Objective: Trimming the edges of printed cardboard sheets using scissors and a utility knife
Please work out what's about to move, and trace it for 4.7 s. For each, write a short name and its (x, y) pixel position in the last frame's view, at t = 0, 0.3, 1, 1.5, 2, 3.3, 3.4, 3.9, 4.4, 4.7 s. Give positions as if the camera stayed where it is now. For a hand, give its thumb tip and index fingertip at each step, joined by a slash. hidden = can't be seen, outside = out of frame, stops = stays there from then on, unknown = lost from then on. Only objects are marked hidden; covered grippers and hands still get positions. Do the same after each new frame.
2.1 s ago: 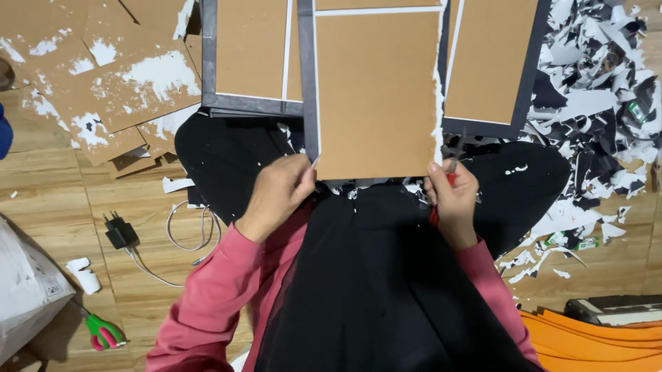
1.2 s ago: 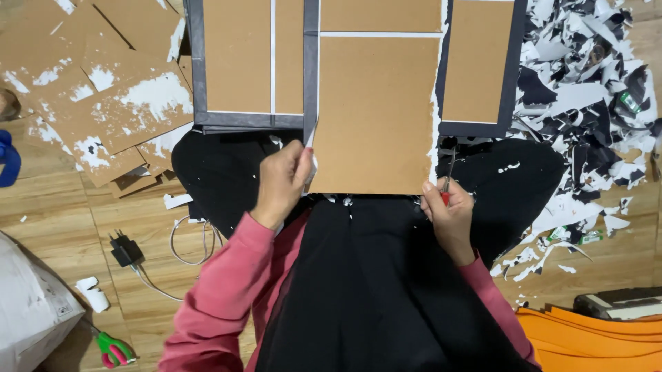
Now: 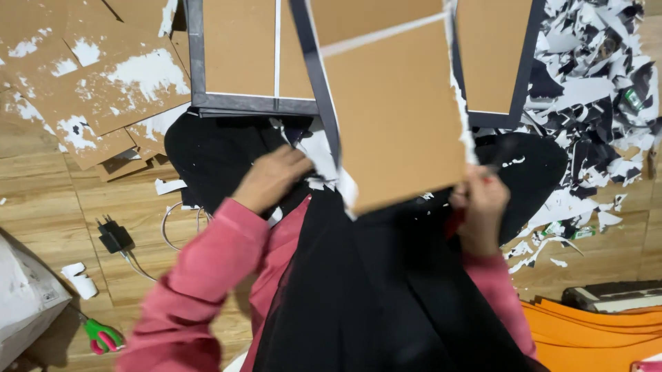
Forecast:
navy printed cardboard cover: (391, 95) (400, 100) (379, 93) (380, 100) (402, 101) (367, 65) (364, 61) (335, 63) (336, 62) (336, 58)
red utility knife: (460, 212) (519, 188) (467, 191) (484, 189) (501, 195) (490, 202) (487, 202) (473, 167) (478, 166) (476, 155)
long torn navy paper strip: hidden hidden hidden (309, 145) (240, 79) (225, 20) stops
left hand: (312, 171)/(310, 172) (313, 159)/(315, 147) (343, 183)/(328, 201) (281, 138)/(282, 152) (283, 145)/(257, 114) unknown
right hand: (469, 165)/(468, 178) (507, 165)/(507, 182) (453, 175)/(449, 187) (463, 171)/(471, 183) (487, 172)/(492, 182) (510, 177)/(495, 161) (513, 181)/(493, 161) (469, 167)/(468, 138) (463, 150)/(465, 112) (466, 141)/(462, 99)

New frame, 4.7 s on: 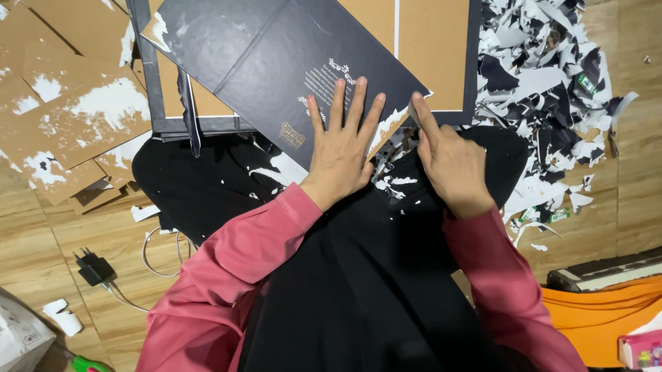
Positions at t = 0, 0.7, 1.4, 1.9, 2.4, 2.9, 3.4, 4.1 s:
navy printed cardboard cover: (290, 70) (292, 72) (285, 81) (282, 81) (288, 75) (306, 82) stops
red utility knife: (434, 150) (430, 189) (443, 155) (440, 141) (421, 167) (403, 191) (405, 179) (415, 190)
small torn navy paper scrap: hidden hidden hidden (372, 152) (405, 130) (443, 106) stops
left hand: (365, 164)/(383, 96) (312, 174)/(358, 142) (307, 177)/(344, 160) (306, 176)/(344, 159) (307, 181)/(349, 166) (352, 129)/(347, 75) (351, 99)/(336, 43) (351, 108)/(342, 51)
right hand: (423, 137)/(414, 98) (407, 180)/(423, 143) (386, 166)/(381, 157) (379, 141)/(383, 135) (650, 0)/outside (404, 195)/(403, 158) (402, 180)/(403, 148) (411, 156)/(393, 143)

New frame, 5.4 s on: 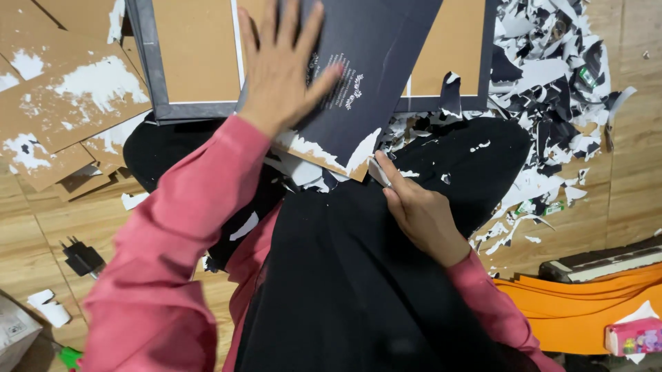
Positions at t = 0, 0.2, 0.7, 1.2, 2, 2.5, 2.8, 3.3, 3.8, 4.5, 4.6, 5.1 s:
navy printed cardboard cover: (346, 72) (345, 73) (343, 72) (345, 69) (344, 72) (341, 52) (341, 57) (342, 66) stops
red utility knife: (388, 183) (387, 177) (383, 183) (379, 174) (380, 164) (396, 164) (400, 151) (413, 182) (429, 180) (422, 184) (423, 179) (433, 176)
left hand: (343, 63)/(320, 1) (340, 42)/outside (336, 42)/outside (336, 43)/outside (335, 47)/outside (335, 44)/outside (334, 45)/outside (335, 45)/outside (333, 52)/outside (336, 55)/outside (336, 54)/outside (329, 51)/outside
right hand: (389, 191)/(380, 157) (386, 185)/(379, 152) (386, 198)/(381, 161) (377, 177)/(381, 144) (371, 156)/(381, 117) (388, 173)/(395, 128) (398, 153)/(393, 132) (391, 176)/(380, 143) (377, 155)/(371, 127) (392, 167)/(379, 135) (390, 161)/(379, 128) (381, 149)/(371, 120)

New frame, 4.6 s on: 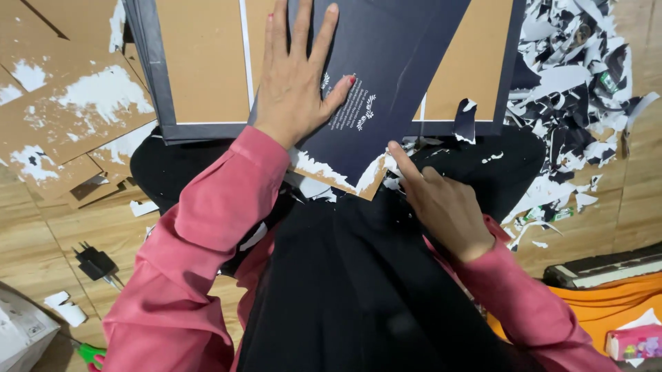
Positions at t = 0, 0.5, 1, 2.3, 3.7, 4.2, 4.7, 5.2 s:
red utility knife: (440, 202) (451, 199) (460, 199) (465, 175) (419, 165) (461, 178) (435, 176) (596, 117)
left hand: (354, 73)/(335, 5) (346, 70)/(334, 11) (348, 73)/(338, 14) (345, 71)/(339, 13) (323, 55)/(338, 10) (322, 59)/(334, 10) (326, 56)/(336, 7) (327, 57)/(339, 10)
right hand: (406, 180)/(396, 148) (397, 168)/(387, 140) (398, 169)/(391, 141) (395, 153)/(374, 133) (410, 171)/(407, 126) (389, 157)/(371, 132) (393, 161)/(377, 132) (610, 95)/(656, 50)

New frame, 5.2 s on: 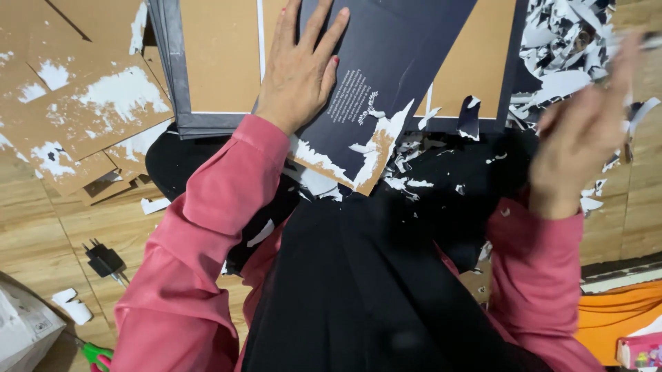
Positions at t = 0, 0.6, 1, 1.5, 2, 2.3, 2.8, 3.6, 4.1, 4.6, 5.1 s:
navy printed cardboard cover: (367, 77) (364, 86) (358, 92) (357, 94) (348, 97) (357, 99) (377, 106) (394, 85) (401, 82) stops
red utility knife: (590, 109) (429, 178) (429, 165) (443, 174) (440, 166) (458, 182) (429, 197) (448, 205) (451, 221) (464, 191) (485, 191)
left hand: (334, 56)/(346, 11) (334, 81)/(314, 41) (316, 153)/(286, 119) (320, 159)/(318, 167) (325, 179)/(323, 187) (303, 169)/(310, 173) (311, 166)/(327, 169) (310, 98)/(294, 75) (337, 50)/(339, 11) stops
right hand: (603, 88)/(642, 43) (414, 167)/(425, 146) (412, 153)/(433, 169) (425, 163)/(437, 177) (428, 158)/(436, 169) (435, 170)/(437, 175) (411, 164)/(409, 169) (435, 194)/(437, 167) (406, 208)/(394, 180) (428, 160)/(405, 141) (424, 178)/(386, 167)

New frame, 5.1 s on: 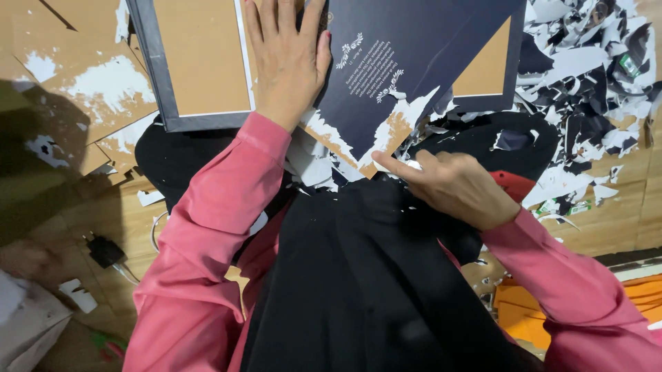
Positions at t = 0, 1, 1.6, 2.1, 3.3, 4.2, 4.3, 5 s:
navy printed cardboard cover: (391, 64) (388, 58) (387, 58) (388, 58) (385, 48) (392, 66) (390, 65) (386, 69)
red utility knife: (481, 180) (493, 175) (512, 153) (499, 173) (518, 138) (446, 191) (447, 190) (453, 195)
left hand: (324, 31)/outside (324, 32)/outside (322, 31)/outside (324, 32)/outside (328, 31)/outside (329, 133)/(300, 104) (325, 132)/(298, 112) (311, 135)/(316, 122)
right hand: (417, 166)/(376, 155) (413, 172)/(382, 161) (446, 135)/(405, 116) (412, 174)/(385, 145) (515, 122)/(487, 144) (455, 163)/(453, 131) (454, 160)/(452, 128) (473, 155)/(460, 121)

